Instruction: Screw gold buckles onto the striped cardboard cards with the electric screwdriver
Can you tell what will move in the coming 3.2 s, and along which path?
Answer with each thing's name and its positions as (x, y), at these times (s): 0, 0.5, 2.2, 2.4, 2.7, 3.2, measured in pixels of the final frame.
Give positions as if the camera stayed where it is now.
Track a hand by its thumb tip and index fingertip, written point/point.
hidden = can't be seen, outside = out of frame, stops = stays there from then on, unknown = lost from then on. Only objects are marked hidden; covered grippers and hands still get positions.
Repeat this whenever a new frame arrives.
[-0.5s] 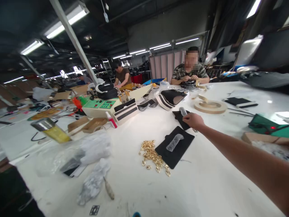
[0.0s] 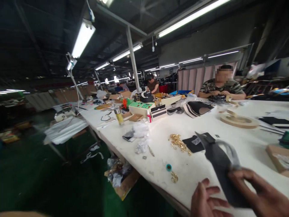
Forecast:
black and beige striped card: (208, 149) outside hidden hidden outside hidden
gold buckle: hidden hidden (217, 185) (245, 208) outside outside
left hand: (199, 181)/(211, 183) outside unknown

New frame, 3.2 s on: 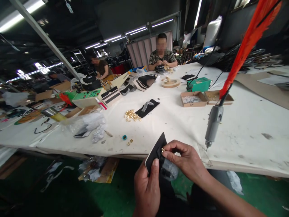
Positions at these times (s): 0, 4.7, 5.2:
black and beige striped card: (158, 158) (170, 146) (168, 140)
left hand: (157, 159)/(158, 153) (166, 142)/(166, 137) unknown
right hand: (163, 152)/(164, 153) (170, 146)/(171, 146) (172, 145)/(173, 147)

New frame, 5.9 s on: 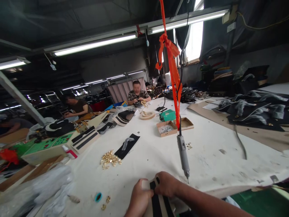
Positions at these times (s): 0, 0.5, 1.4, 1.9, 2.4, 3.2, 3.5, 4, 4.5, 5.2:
black and beige striped card: (157, 200) (158, 203) (159, 198) (159, 200) (159, 200) (158, 203) (158, 203) (159, 211) (158, 207) (160, 200)
right hand: (158, 193)/(157, 190) (158, 193)/(156, 191) (158, 193)/(155, 189) (157, 193)/(157, 192) (178, 178)/(178, 181) (204, 145)/(204, 146) (199, 148)/(198, 148) (195, 148)/(195, 148) (199, 147)/(197, 146) (198, 154)/(198, 155)

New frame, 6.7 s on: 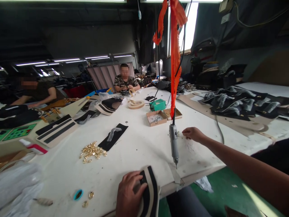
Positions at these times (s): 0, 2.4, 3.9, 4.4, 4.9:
black and beige striped card: (148, 193) (147, 182) (152, 205) (156, 208) (153, 214)
right hand: (183, 135)/(182, 135) (182, 138)/(181, 139) (145, 176)/(148, 179) (144, 182)/(146, 184) (145, 182)/(145, 182)

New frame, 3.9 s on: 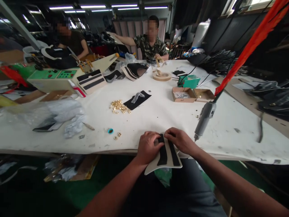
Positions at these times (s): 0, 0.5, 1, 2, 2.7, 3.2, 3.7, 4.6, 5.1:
black and beige striped card: (165, 154) (168, 157) (165, 159) (164, 149) (167, 157) (168, 159) (169, 158) (170, 159) (167, 158)
grey electric screwdriver: (205, 119) (205, 119) (205, 119) hidden (184, 115) (177, 117) (175, 118) (173, 117) (174, 120)
small brass backing plate: (164, 134) (160, 135) (160, 137) (159, 139) stops
right hand: (165, 134)/(166, 137) (161, 138)/(162, 141) (161, 139)/(161, 139) unknown

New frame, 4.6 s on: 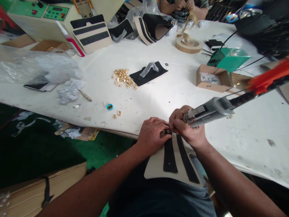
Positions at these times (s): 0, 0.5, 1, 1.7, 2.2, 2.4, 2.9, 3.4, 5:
black and beige striped card: (173, 158) (171, 156) (169, 145) (172, 146) (152, 198) (132, 170) (123, 174) (147, 163) (207, 190)
grey electric screwdriver: (205, 113) (204, 118) (261, 120) (261, 125) stops
gold buckle: (119, 113) (119, 113) (119, 113) (119, 113) (119, 113) (119, 113) (118, 117) (153, 164) hidden
small brass backing plate: (168, 131) (167, 133) (168, 133) (171, 133) hidden hidden hidden hidden outside
right hand: (173, 121)/(181, 125) (176, 118)/(178, 123) (255, 108)/(230, 112) (204, 180)/(206, 166) (164, 170)/(166, 169) (131, 135)/(134, 131) (117, 117)/(117, 118) (157, 172)/(156, 174) (224, 161)/(208, 161)

